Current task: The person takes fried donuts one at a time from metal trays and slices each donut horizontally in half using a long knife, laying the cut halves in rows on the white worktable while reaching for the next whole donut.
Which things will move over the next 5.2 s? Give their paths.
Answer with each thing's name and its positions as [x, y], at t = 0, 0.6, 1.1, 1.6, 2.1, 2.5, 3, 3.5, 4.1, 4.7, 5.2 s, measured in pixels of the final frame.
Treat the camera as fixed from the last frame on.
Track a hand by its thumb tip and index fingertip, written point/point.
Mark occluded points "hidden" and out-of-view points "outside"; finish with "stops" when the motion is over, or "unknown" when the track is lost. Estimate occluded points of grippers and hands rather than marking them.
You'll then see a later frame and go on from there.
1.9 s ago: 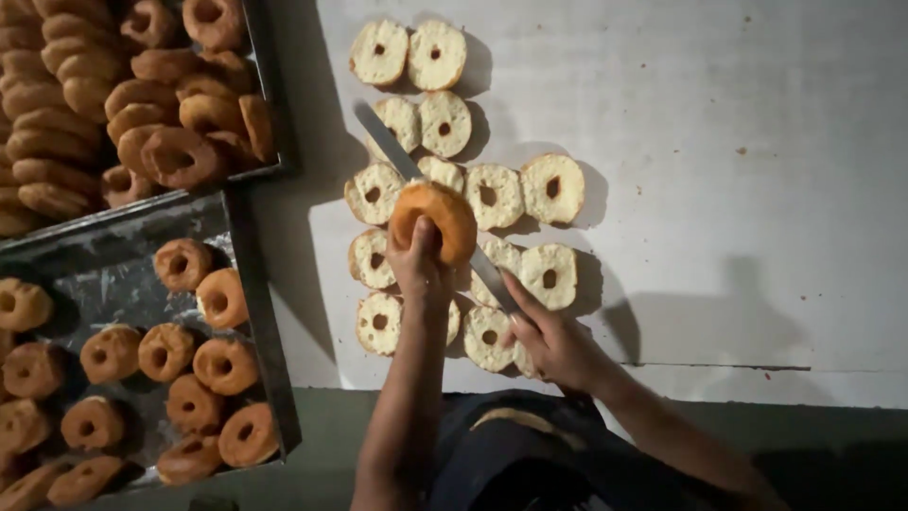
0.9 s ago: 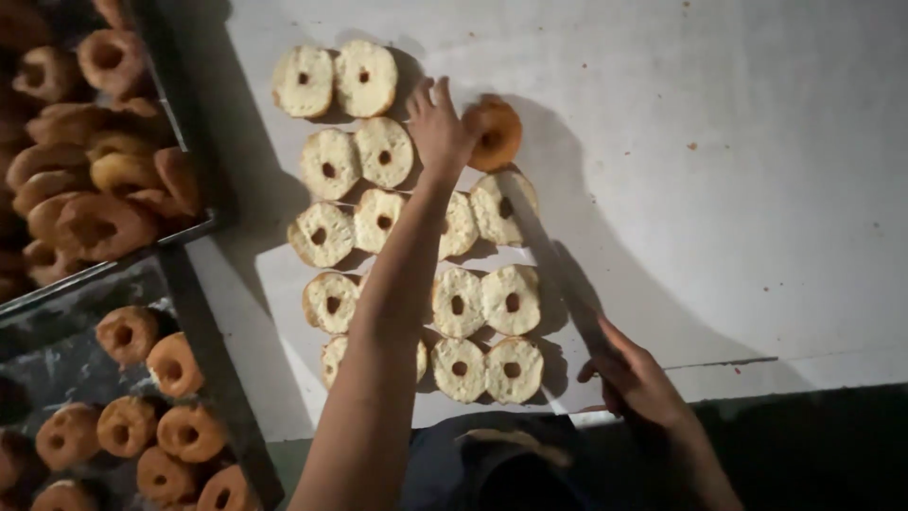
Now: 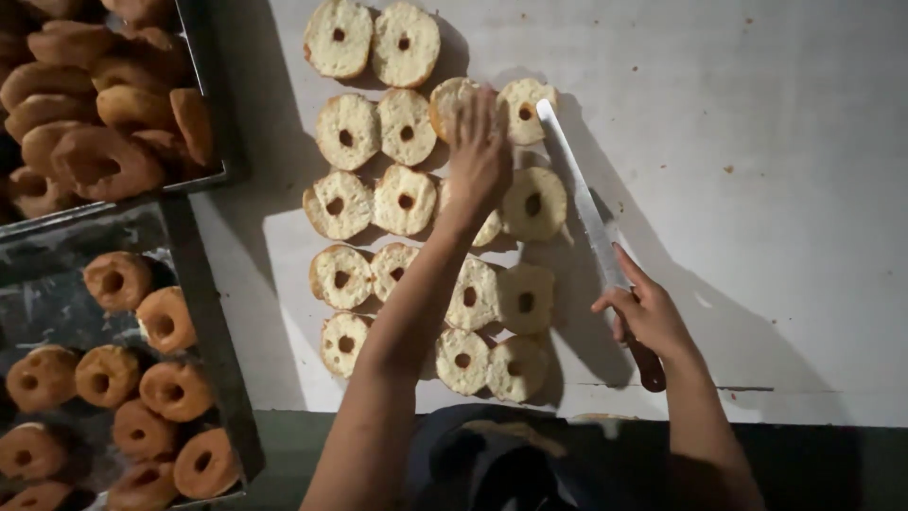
long serrated knife: [596, 238] [672, 214] [624, 188] [569, 158] [392, 129] [457, 168] [511, 270] [515, 275] [493, 175] [563, 284] [634, 165]
fried ring donut: [494, 111] [519, 103] stops
fried ring donut: outside outside outside outside [313, 228] [464, 280] [451, 257] [470, 253] [513, 213] [497, 59] [537, 20]
left hand: [499, 145]/[483, 97] [331, 114]/[314, 76] outside outside [328, 228]/[347, 149] [469, 278]/[452, 195] [452, 243]/[436, 194] [467, 237]/[451, 168] [500, 207]/[504, 163] [491, 43]/[487, 35] [544, 55]/outside
right hand: [613, 291]/[619, 247] [661, 290]/[677, 251] unknown

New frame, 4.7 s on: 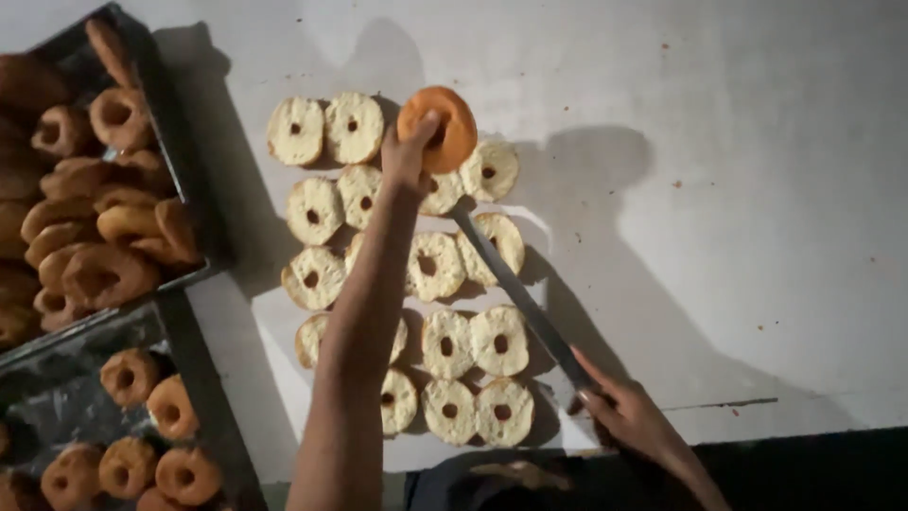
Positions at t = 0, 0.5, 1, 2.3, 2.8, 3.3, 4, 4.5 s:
long serrated knife: [536, 319] [580, 200] [552, 200] hidden [590, 169] [256, 215] [401, 272] [388, 300]
fried ring donut: [437, 129] [474, 89] [454, 96] [425, 76] stops
fried ring donut: [57, 265] [57, 265] [57, 265] [57, 265] outside [236, 311] [372, 348] [343, 321]
left hand: [432, 117]/[431, 109] [489, 115]/[460, 64] [429, 84]/[407, 62] [43, 268]/[22, 258] [29, 236]/outside [220, 319]/[248, 258] [365, 336]/[368, 277] [342, 312]/[356, 264]
right hand: [586, 395]/[579, 347] [597, 257]/[603, 212] [571, 245]/[571, 204] unknown

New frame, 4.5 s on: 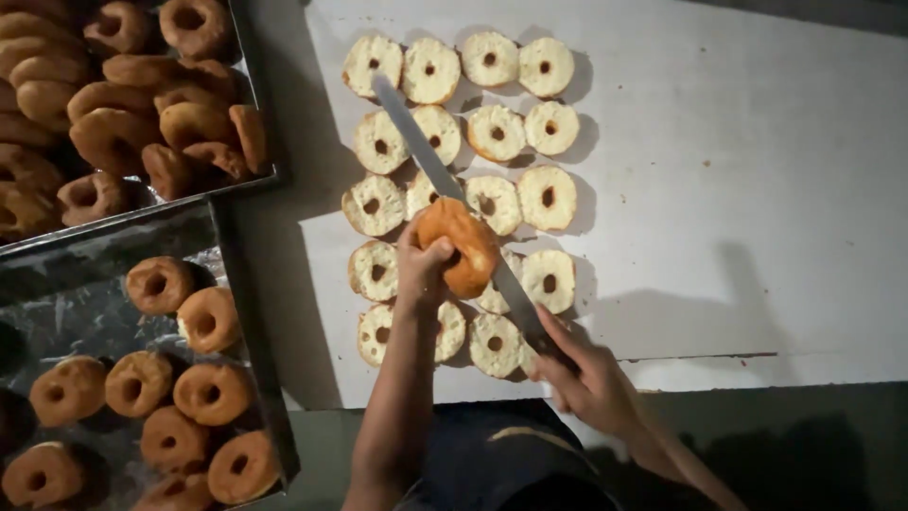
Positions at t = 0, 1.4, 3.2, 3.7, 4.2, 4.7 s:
long serrated knife: [480, 241] [708, 503] hidden hidden [604, 220] [429, 164]
fried ring donut: [458, 247] [635, 285] [656, 363] stops
fried ring donut: [113, 139] [113, 139] [113, 139] [105, 132] [94, 122] [421, 261]
left hand: [450, 242]/[450, 206] [616, 275]/[598, 234] [206, 217]/[166, 199] [80, 124]/[47, 109] [87, 140]/[53, 121] [393, 276]/[398, 213]
right hand: [541, 362]/[538, 307] outside unknown

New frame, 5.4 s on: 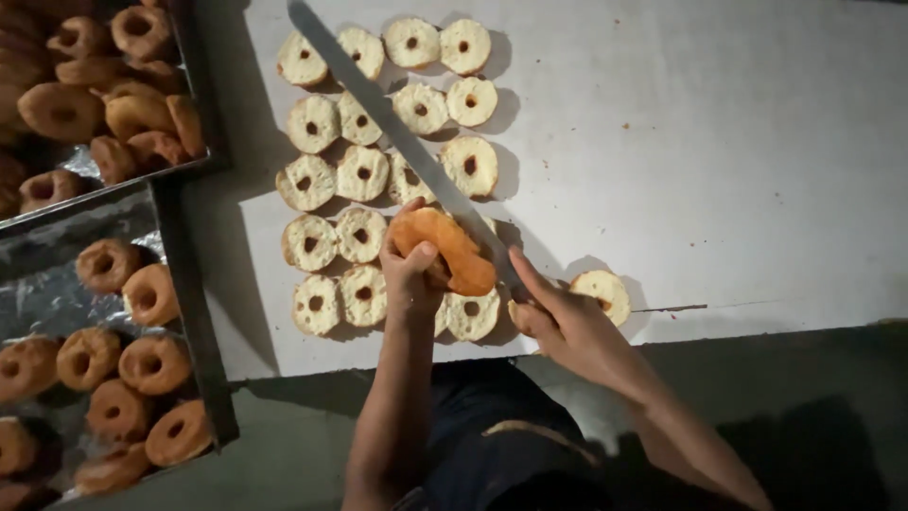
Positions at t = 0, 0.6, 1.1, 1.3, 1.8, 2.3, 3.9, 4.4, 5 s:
long serrated knife: [426, 170] [434, 216] [485, 289] [468, 256] [560, 339] [703, 373] hidden hidden [472, 172]
fried ring donut: [443, 250] [428, 244] [431, 237] [466, 251] [504, 221] [536, 227] [562, 233] stops
fried ring donut: [60, 111] [60, 111] [60, 111] [60, 111] hidden hidden hidden outside outside
left hand: [426, 245]/[419, 202] [421, 236]/[425, 212] [429, 227]/[434, 212] [466, 242]/[469, 228] [500, 203]/[497, 192] [541, 223]/[531, 185] [469, 250]/[462, 218] [46, 80]/[25, 62] [6, 89]/outside
right hand: [522, 316]/[518, 251] [487, 339]/[490, 280] [539, 405]/[539, 343] [518, 356]/[515, 300] [614, 429]/[606, 372] [749, 469]/[745, 419] unknown

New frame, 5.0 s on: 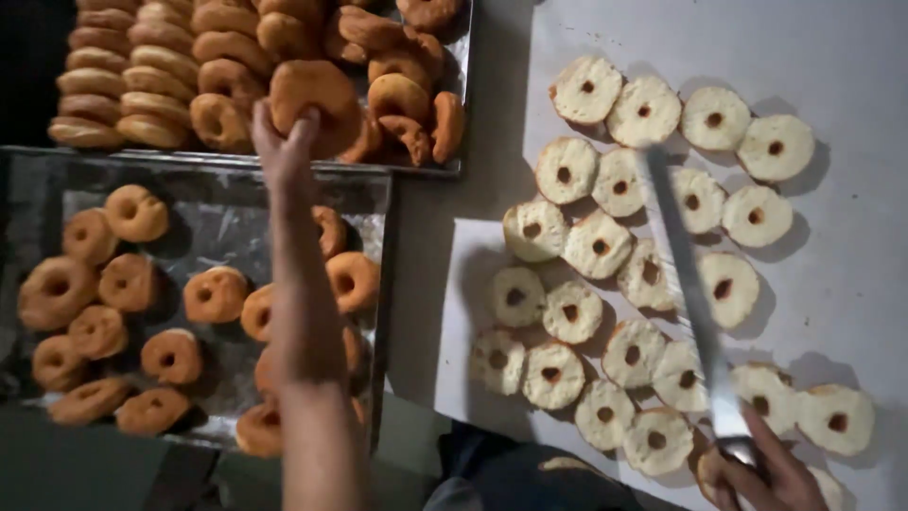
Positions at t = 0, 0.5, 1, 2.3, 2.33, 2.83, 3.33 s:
long serrated knife: [698, 319] [734, 382] outside [731, 495] [738, 504] [837, 475] [811, 477]
fried ring donut: [315, 105] [735, 499] [760, 510] [741, 363] [745, 359] [771, 337] [753, 347]
left hand: [312, 118]/[295, 100] [667, 463]/[674, 399] [718, 468]/[700, 408] [733, 339]/[720, 324] [739, 335]/[722, 318] [770, 351]/[763, 316] [723, 344]/[700, 301]
right hand: [723, 462]/[738, 410] outside/[794, 487] outside outside outside outside outside

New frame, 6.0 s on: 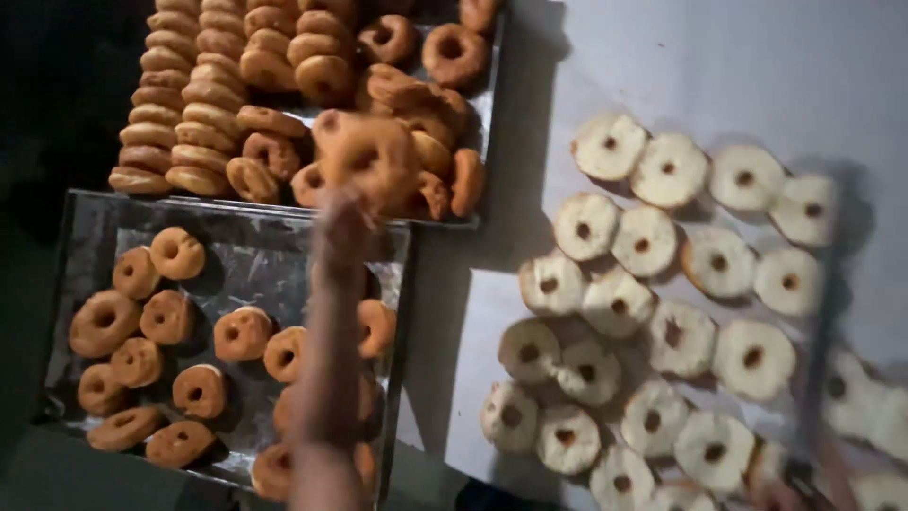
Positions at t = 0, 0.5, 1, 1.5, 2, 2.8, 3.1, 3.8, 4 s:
long serrated knife: [823, 341] outside outside [757, 407] [726, 493] [824, 510] [803, 486] [813, 508] outside
fried ring donut: [366, 160] outside outside [706, 469] [650, 413] [806, 473] [784, 455] [770, 327] [796, 317]
left hand: [361, 182]/[356, 173] outside/[763, 453] outside/[756, 478] [686, 466]/[701, 424] [638, 404]/[630, 358] [792, 456]/[807, 446] [785, 441]/[777, 413] [798, 311]/[768, 298] [816, 307]/[779, 266]
right hand: [757, 484]/[773, 426] outside outside outside outside outside outside outside outside

